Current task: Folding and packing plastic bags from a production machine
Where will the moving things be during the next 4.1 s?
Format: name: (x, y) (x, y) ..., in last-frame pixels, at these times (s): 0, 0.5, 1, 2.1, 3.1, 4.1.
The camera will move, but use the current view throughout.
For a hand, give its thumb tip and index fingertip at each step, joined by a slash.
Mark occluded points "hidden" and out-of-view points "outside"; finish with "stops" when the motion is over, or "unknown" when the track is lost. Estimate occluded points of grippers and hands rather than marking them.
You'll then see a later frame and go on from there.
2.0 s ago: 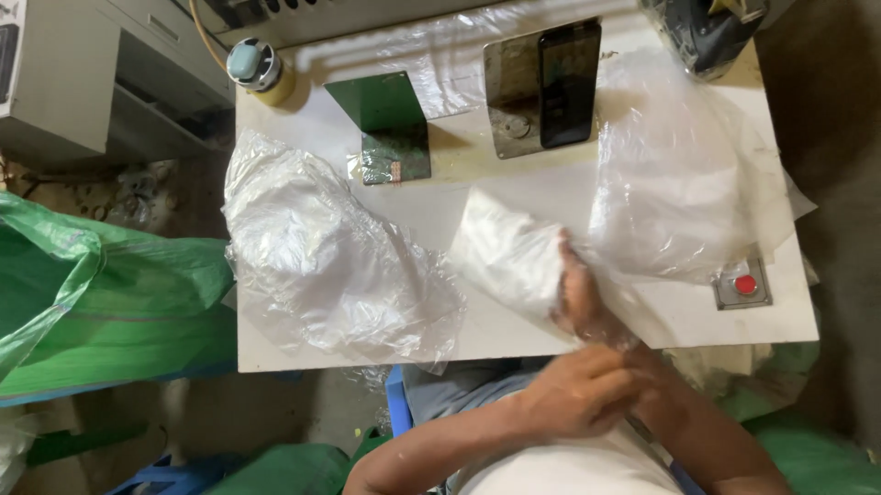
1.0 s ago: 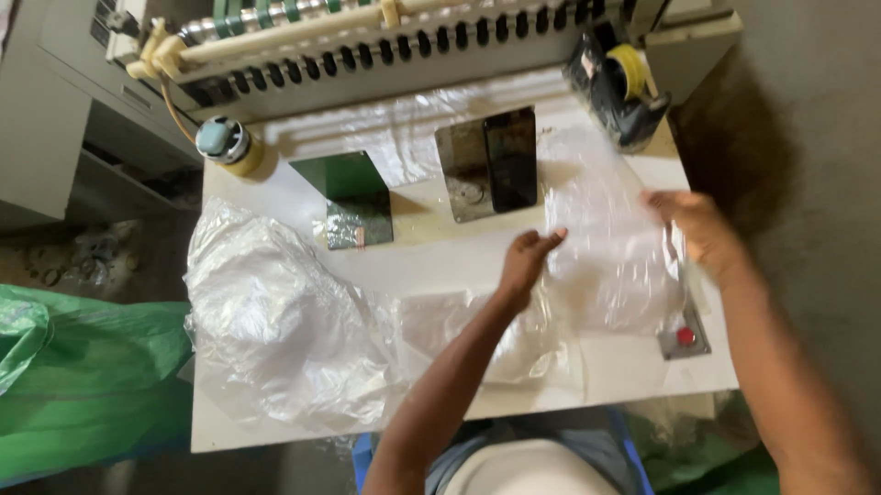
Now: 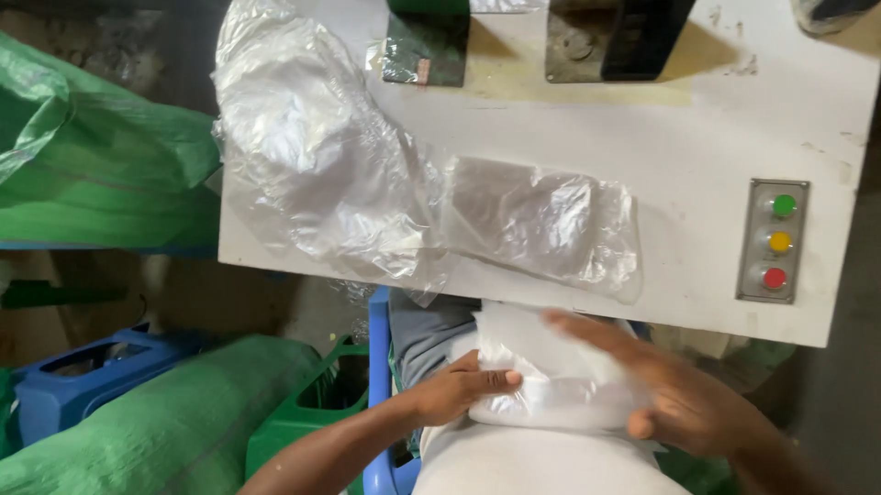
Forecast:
clear packet of folded plastic bags: (537, 223) (537, 223) (537, 223) (522, 223) (521, 310) (574, 275)
flat stack of translucent plastic bags: (557, 374) (532, 389) (569, 246) (545, 214) (540, 288) (592, 257)
left hand: (521, 377)/(521, 385) (532, 345)/(553, 332) (501, 280)/(494, 212) (509, 205)/(472, 160) (456, 268)/(461, 261) (426, 236)/(425, 234)
right hand: (632, 411)/(569, 316) (590, 388)/(531, 341) (603, 257)/(616, 238) (580, 215)/(623, 184) (540, 305)/(522, 273) (605, 286)/(604, 258)

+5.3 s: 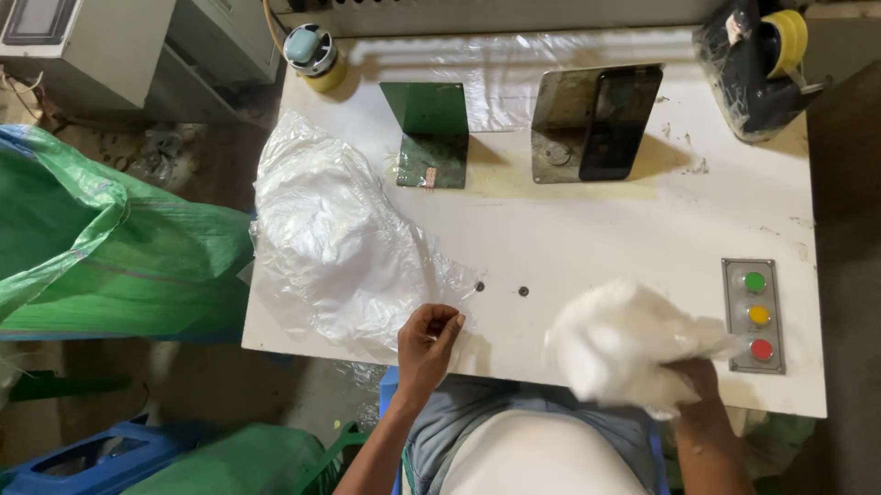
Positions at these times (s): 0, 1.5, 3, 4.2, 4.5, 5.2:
clear packet of folded plastic bags: (626, 351) (609, 333) (653, 321) (592, 303) (590, 279) (545, 284)
flat stack of translucent plastic bags: (630, 344) (615, 324) (660, 311) (598, 296) (590, 279) hidden
left hand: (460, 317)/(457, 320) (398, 292)/(410, 286) (486, 309)/(493, 317) (524, 311)/(542, 297) (558, 318)/(554, 326) (657, 424)/(670, 420)
right hand: (643, 351)/(639, 333) (625, 350)/(638, 331) (665, 342)/(686, 317) (607, 333)/(605, 314) (614, 337)/(611, 308) (608, 302)/(609, 279)

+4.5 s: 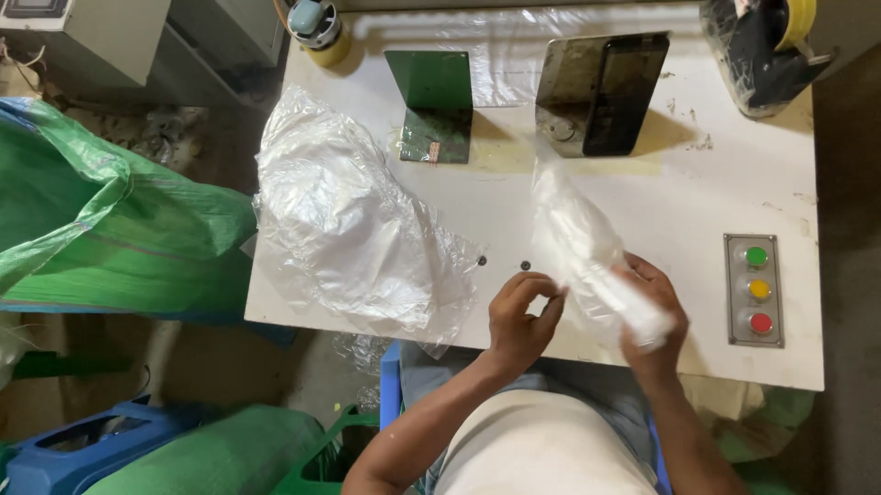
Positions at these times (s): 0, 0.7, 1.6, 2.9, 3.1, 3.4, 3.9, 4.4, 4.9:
clear packet of folded plastic bags: (595, 254) (549, 258) (565, 269) (561, 343) stops
left hand: (562, 288)/(558, 295) (659, 388)/(672, 383) (551, 277)/(562, 243) (566, 305)/(554, 289) (564, 300)/(559, 295) (558, 304)/(556, 291) (560, 305)/(558, 287) (562, 319)/(547, 320) (559, 305)/(545, 308)
right hand: (617, 311)/(615, 282) (612, 278)/(613, 256) (537, 270)/(560, 221) (577, 292)/(579, 287) (574, 300)/(577, 284) (566, 311)/(577, 308) (581, 319)/(597, 319) (582, 321)/(599, 334) (602, 305)/(599, 291)

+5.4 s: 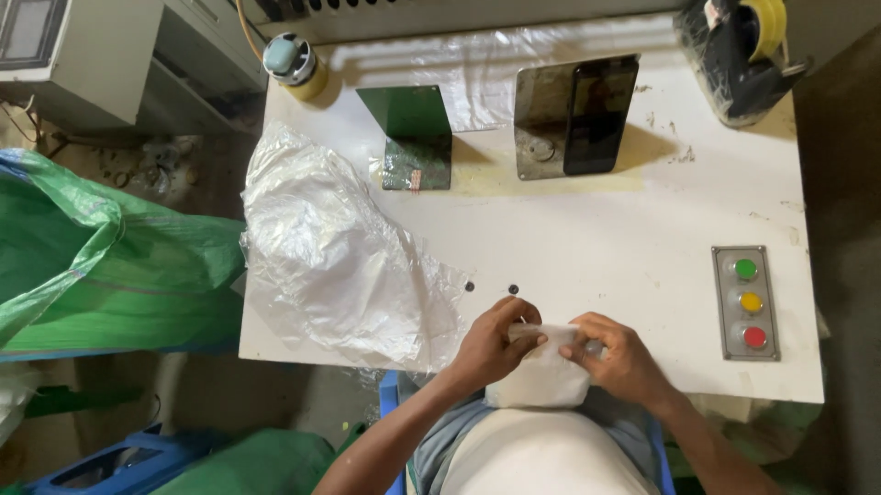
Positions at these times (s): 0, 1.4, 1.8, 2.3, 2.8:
clear packet of folded plastic bags: (540, 366) (541, 343) (513, 278) (540, 269) (608, 311)
small strip of clear tape: hidden hidden (772, 45) (736, 168) hidden
left hand: (543, 336)/(533, 325) (531, 323)/(515, 325) (501, 299)/(494, 291) (535, 288)/(531, 279) (592, 324)/(589, 316)
right hand: (560, 351)/(581, 358) (768, 168)/(741, 162) (781, 39)/(781, 50) (732, 170)/(732, 182) (610, 319)/(623, 295)

